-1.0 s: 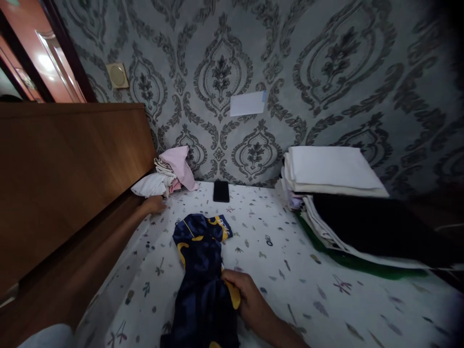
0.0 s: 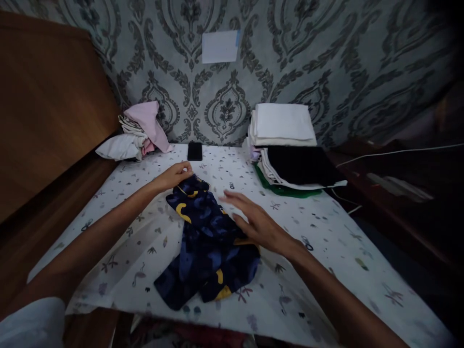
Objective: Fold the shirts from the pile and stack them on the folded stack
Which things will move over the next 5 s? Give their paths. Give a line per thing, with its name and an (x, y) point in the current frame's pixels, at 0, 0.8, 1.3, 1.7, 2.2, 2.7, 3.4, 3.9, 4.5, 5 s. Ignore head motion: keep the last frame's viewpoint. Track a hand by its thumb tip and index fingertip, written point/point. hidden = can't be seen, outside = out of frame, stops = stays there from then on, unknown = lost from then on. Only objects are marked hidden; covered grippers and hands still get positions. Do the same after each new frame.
navy shirt with yellow print: (207, 242) (213, 200) (180, 186) (191, 170) (210, 229) (202, 221) (200, 201) (202, 197) (196, 215) (194, 217)
left hand: (195, 173)/(190, 176) (176, 182)/(178, 183) (113, 124)/(118, 132) (155, 46)/(163, 51) (200, 171)/(199, 165) (161, 178)/(157, 176) (161, 163)/(163, 156) (141, 213)/(149, 210) (151, 233)/(154, 235) (169, 178)/(167, 170)
right hand: (232, 214)/(218, 198) (243, 120)/(250, 137) (233, 119)/(238, 138) (287, 115)/(258, 123) (278, 238)/(273, 233) (222, 160)/(224, 161) (233, 155)/(235, 152) (249, 245)/(244, 243) (239, 248)/(228, 235) (228, 180)/(231, 172)

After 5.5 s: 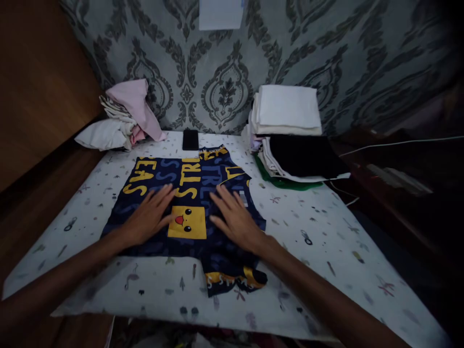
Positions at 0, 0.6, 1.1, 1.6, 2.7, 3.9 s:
left hand: (170, 208)/(172, 187) (142, 211)/(147, 195) (145, 239)/(146, 230) (133, 234)/(134, 225) (134, 191)/(142, 181) (132, 213)/(132, 218)
right hand: (215, 212)/(212, 192) (263, 286)/(241, 262) (263, 289)/(241, 254) (254, 269)/(238, 257) (254, 269)/(243, 261) (257, 272)/(247, 266)

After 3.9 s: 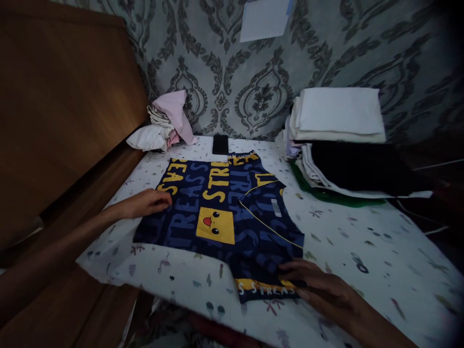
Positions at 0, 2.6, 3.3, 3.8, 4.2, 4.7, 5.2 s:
navy shirt with yellow print: (218, 215) (212, 192) (217, 198) (217, 195) (220, 194) (215, 196) (215, 198)
right hand: (295, 288)/(281, 280) (296, 228)/(295, 211) (305, 247)/(299, 231) (296, 240)/(289, 230) (241, 213)/(237, 198) (254, 166)/(253, 165) (255, 144)/(256, 148)

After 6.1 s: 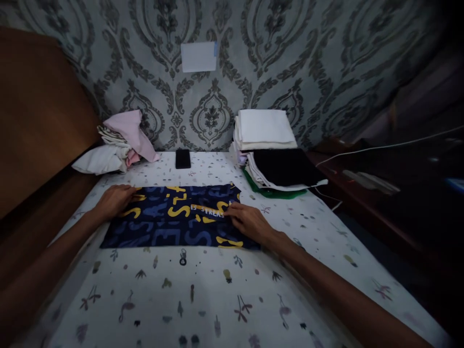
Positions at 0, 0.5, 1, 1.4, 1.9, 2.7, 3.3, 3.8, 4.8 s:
navy shirt with yellow print: (178, 217) (181, 216) (181, 217) (184, 219) (179, 216) (195, 217) (208, 216) stops
left hand: (135, 198)/(136, 196) (130, 197)/(133, 199) (139, 191)/(139, 193) (160, 203)/(154, 189) (121, 188)/(122, 188) (149, 177)/(148, 171) (200, 181)/(199, 184) (197, 223)/(197, 210) (174, 190)/(171, 188)
right hand: (235, 216)/(223, 216) (222, 213)/(217, 214) (215, 206)/(215, 209) (205, 200)/(208, 188) (183, 207)/(182, 200) (142, 221)/(139, 217) (198, 224)/(203, 221) (183, 202)/(181, 194) (174, 205)/(182, 192)

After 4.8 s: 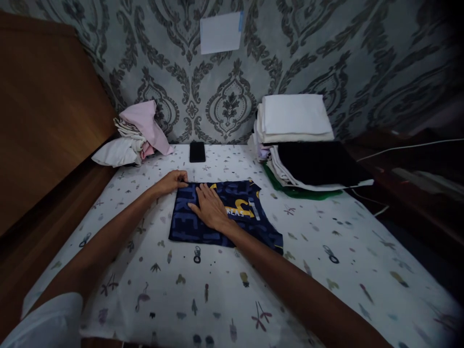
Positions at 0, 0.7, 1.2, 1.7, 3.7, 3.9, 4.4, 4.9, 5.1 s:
navy shirt with yellow print: (221, 213) (222, 215) (223, 215) (223, 215) (244, 212) (243, 212) (243, 219) stops
left hand: (188, 186)/(185, 183) (177, 206)/(177, 203) (176, 234)/(181, 225) (168, 235)/(174, 222) (256, 207)/(254, 192) (259, 211)/(257, 194) (236, 194)/(239, 191) (234, 183)/(227, 182) (235, 183)/(226, 180)
right hand: (188, 201)/(196, 187) (188, 203)/(195, 188) (189, 203)/(195, 189) (171, 202)/(172, 190) (272, 186)/(248, 181) (276, 185)/(250, 182) (243, 190)/(237, 179) (237, 195)/(241, 184) (233, 195)/(239, 184)

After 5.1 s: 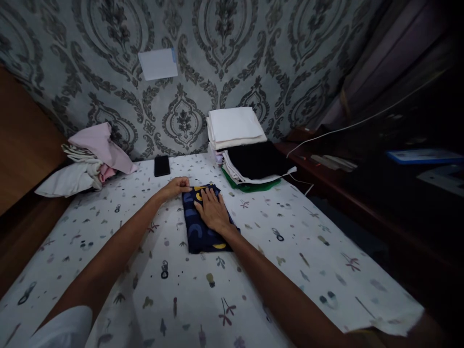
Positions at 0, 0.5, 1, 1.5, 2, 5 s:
navy shirt with yellow print: (206, 220) (205, 217) (205, 222) (206, 221) (203, 222) (251, 154)
pink shirt: (100, 145) (100, 145) (100, 145) (100, 145) (100, 145) (99, 167)
left hand: (194, 189)/(187, 188) (180, 194)/(178, 195) (187, 248)/(195, 239) (183, 242)/(181, 238) (183, 237)/(177, 235) (71, 131)/(69, 130)
right hand: (195, 201)/(201, 190) (194, 202)/(199, 191) (194, 203)/(199, 192) (206, 192)/(204, 186) (207, 196)/(207, 192) (211, 169)/(210, 160)

